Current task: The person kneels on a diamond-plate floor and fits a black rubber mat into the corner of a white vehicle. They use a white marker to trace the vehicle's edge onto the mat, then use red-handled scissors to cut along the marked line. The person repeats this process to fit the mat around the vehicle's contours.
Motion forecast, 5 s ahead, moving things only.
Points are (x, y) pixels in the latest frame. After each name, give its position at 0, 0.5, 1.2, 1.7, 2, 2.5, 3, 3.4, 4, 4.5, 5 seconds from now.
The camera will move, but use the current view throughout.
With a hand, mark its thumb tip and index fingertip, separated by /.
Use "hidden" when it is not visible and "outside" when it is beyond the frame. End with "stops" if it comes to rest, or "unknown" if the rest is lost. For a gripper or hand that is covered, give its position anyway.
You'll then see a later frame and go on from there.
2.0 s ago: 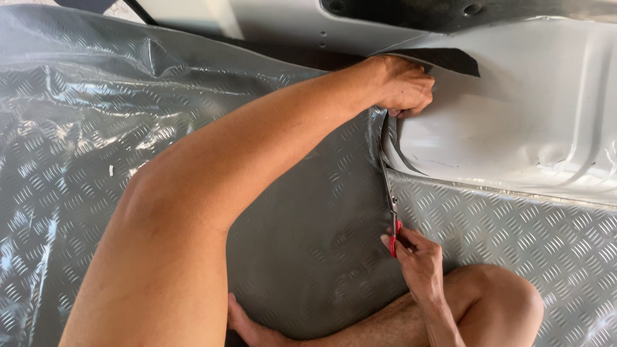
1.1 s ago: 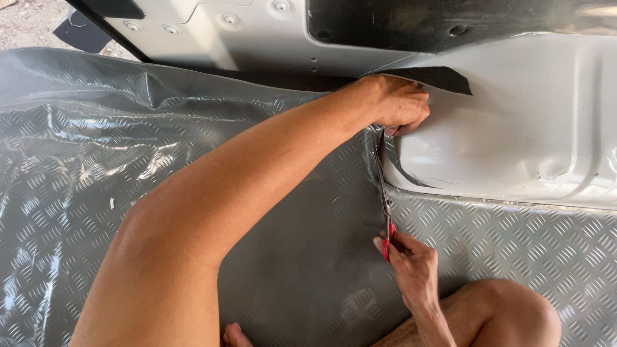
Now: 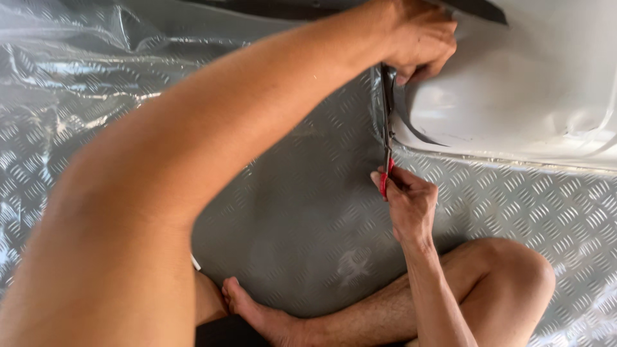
red-handled scissors: (389, 137) (386, 135) (386, 129) (390, 129) (391, 121) (390, 107) (387, 88) (385, 70) (381, 51) (375, 34) (372, 20)
large gray diamond-pattern rubber mat: (284, 183) (278, 179) (268, 174) (275, 180) (275, 177) (278, 170) (278, 162) (277, 160) (275, 155) (278, 151) (280, 149)
small triangular rubber mat piece: (474, 10) outside outside outside outside outside outside outside outside outside outside
left hand: (411, 72)/(414, 69) outside outside outside outside outside outside outside outside outside outside
right hand: (376, 174)/(380, 168) (377, 176)/(382, 167) (379, 171)/(384, 158) (385, 171)/(388, 159) (390, 164)/(392, 152) (391, 152)/(392, 139) (392, 136)/(392, 122) (392, 122)/(390, 108) (388, 107)/(387, 92) (385, 92)/(382, 76) (384, 83)/(381, 67)

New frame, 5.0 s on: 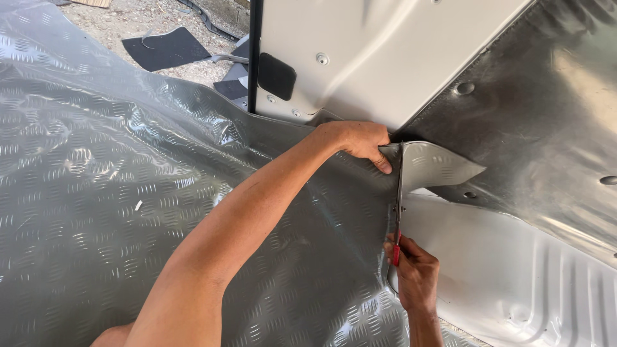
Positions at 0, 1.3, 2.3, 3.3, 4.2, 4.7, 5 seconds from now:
red-handled scissors: (399, 209) (385, 328) outside stops
large gray diamond-pattern rubber mat: (287, 262) (236, 300) (231, 292) (232, 268) outside stops
left hand: (386, 174)/(377, 163) (180, 83)/(147, 18) (354, 278)/(347, 249) (365, 270)/(369, 223) (370, 307)/(359, 248) outside/(423, 332) outside/(434, 342)
right hand: (394, 247)/(392, 235) outside (347, 312)/(363, 286) (376, 346)/(398, 315) outside outside outside

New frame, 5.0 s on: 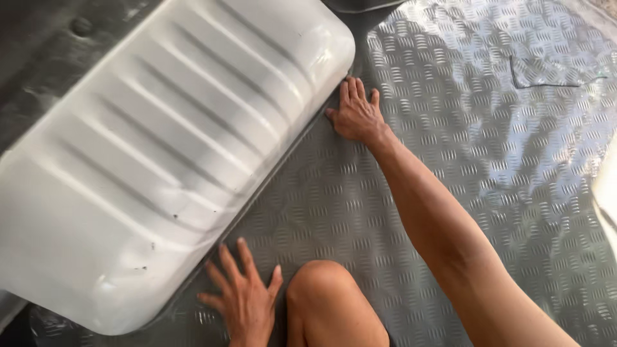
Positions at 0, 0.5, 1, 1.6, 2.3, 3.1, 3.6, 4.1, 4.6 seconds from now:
large gray diamond-pattern rubber mat: (337, 212) (337, 212) (337, 212) outside outside outside outside outside hidden
left hand: (281, 266)/(239, 239) (281, 260)/(245, 235) (168, 333)/(125, 321) (90, 312)/(74, 292) (68, 297)/(67, 285) (31, 315)/(30, 295) (4, 317)/outside outside outside
right hand: (327, 112)/(346, 82) (276, 188)/(289, 151) (196, 326)/(185, 288) outside/(119, 337) (121, 330)/(80, 296) (87, 319)/(63, 294) outside/(45, 311) (77, 339)/(50, 307) (81, 322)/(50, 296)

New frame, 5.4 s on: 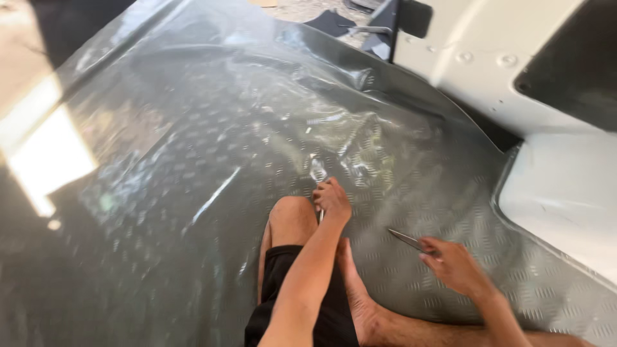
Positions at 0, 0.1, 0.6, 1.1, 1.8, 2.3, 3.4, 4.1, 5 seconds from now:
red-handled scissors: (422, 247) (412, 239) (437, 261) stops
white marker: (321, 214) (334, 209) (422, 177) (477, 284) (453, 299) (458, 296) (453, 181) (409, 161) hidden
large gray diamond-pattern rubber mat: (260, 178) (260, 178) (260, 178) (260, 178) (260, 178) (260, 178) (260, 178) (260, 178) (393, 102)
left hand: (336, 197)/(326, 182) (348, 198)/(341, 179) (332, 186)/(326, 168) (290, 241)/(304, 207) (301, 201)/(326, 164) (268, 198)/(300, 183) (349, 205)/(368, 206) unknown
right hand: (426, 257)/(426, 239) (401, 241)/(408, 220) (417, 176)/(420, 161) (490, 289)/(497, 287) (453, 319)/(462, 318) (412, 288)/(418, 294) (427, 203)/(462, 202) (401, 176)/(417, 161) (435, 154)/(440, 147)

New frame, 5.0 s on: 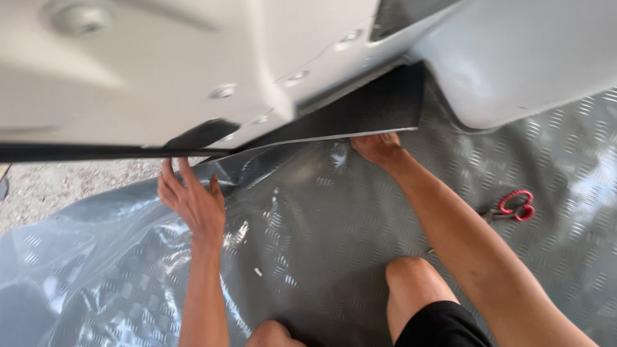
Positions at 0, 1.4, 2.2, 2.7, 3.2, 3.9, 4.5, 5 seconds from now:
white marker: hidden (362, 102) (392, 119) hidden hidden (350, 104) (341, 105) (389, 79)
large gray diamond-pattern rubber mat: (323, 241) (351, 222) (347, 226) (344, 227) (343, 257) (344, 246) stops
left hand: (215, 175)/(195, 161) (328, 141)/(320, 107) (329, 125)/(348, 89) (328, 131)/(351, 85) (332, 153)/(328, 121) (338, 151)/(328, 110) (341, 157)/(329, 114) (339, 157)/(328, 115)
right hand: (350, 129)/(344, 117) (384, 112)/(371, 90) (399, 127)/(404, 114) (405, 84)/(403, 90) (367, 109)/(364, 108) (359, 115)/(357, 102) (356, 110)/(349, 96) (390, 94)/(381, 90)

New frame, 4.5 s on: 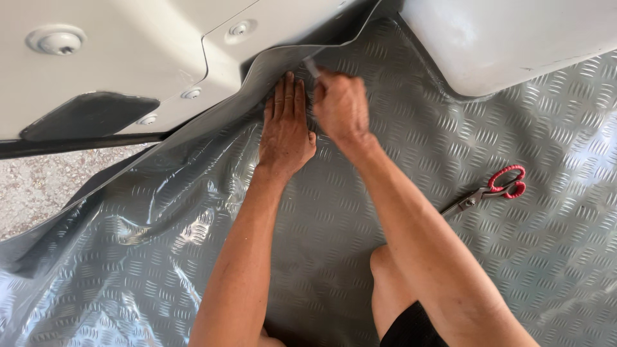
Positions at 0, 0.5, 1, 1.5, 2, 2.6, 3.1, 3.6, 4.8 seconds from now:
white marker: (312, 68) (369, 36) (296, 79) (299, 83) (296, 85) (305, 96) (268, 128) hidden (280, 120)
large gray diamond-pattern rubber mat: (318, 231) (322, 231) (300, 241) (283, 243) (278, 244) (293, 239) (290, 240) (297, 245) (308, 238)
left hand: (316, 131)/(299, 80) (313, 131)/(298, 81) (290, 130)/(291, 98) (217, 138)/(206, 125) (243, 149)/(244, 140) (271, 119)/(272, 84) (162, 155)/(128, 144) (215, 205)/(217, 198) (283, 153)/(266, 122)
right hand: (330, 74)/(322, 57) (370, 54)/(360, 49) (305, 91)/(298, 76) (305, 99)/(304, 80) (302, 98)/(300, 80) (307, 112)/(309, 102) (292, 128)/(271, 104) (294, 133)/(273, 105) (296, 120)/(271, 94)

